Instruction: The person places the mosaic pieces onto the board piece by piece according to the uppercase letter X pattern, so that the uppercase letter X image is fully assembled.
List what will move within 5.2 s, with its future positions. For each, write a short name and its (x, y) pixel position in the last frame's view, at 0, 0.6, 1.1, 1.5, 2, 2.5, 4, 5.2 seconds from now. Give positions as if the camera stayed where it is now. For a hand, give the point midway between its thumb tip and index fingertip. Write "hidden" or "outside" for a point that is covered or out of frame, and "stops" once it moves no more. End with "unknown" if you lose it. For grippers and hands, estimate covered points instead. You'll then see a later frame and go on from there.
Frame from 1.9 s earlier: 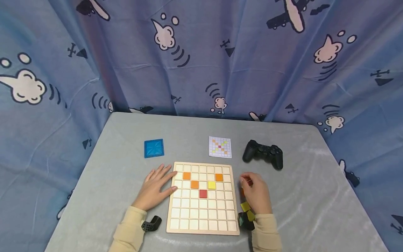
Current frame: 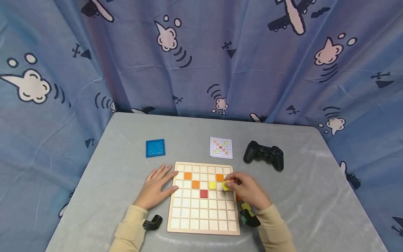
yellow square tile: (225, 185) (201, 197) (196, 201) stops
right hand: (232, 182) (208, 194) (203, 198) (202, 200) (201, 200) (201, 200) (257, 208) (255, 206)

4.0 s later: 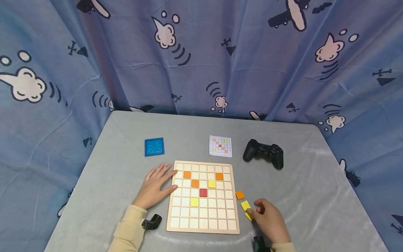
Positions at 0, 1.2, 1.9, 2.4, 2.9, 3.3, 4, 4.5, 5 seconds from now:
yellow square tile: (249, 216) (247, 208) (217, 199) (212, 201) stops
right hand: (257, 207) (255, 205) (227, 196) (221, 199) (221, 199) (220, 201) (221, 198) (246, 189) (245, 194)

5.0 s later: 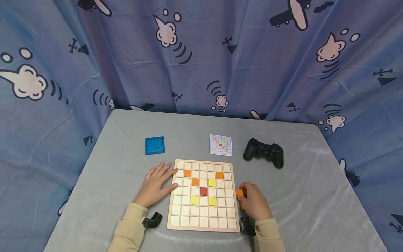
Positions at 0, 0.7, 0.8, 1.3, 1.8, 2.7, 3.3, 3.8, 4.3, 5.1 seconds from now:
orange square tile: (240, 193) (241, 193) (241, 193) (240, 189) (228, 186) (188, 208) (185, 210) stops
right hand: (246, 193) (246, 194) (246, 193) (246, 187) (235, 186) (196, 207) (193, 209) (191, 210) (191, 211) (196, 207)

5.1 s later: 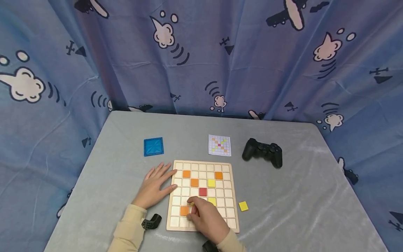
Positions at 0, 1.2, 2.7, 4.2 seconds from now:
yellow square tile: (244, 206) (243, 206) (221, 211) (221, 212)
right hand: (195, 207) (248, 205) (229, 208) (227, 210)

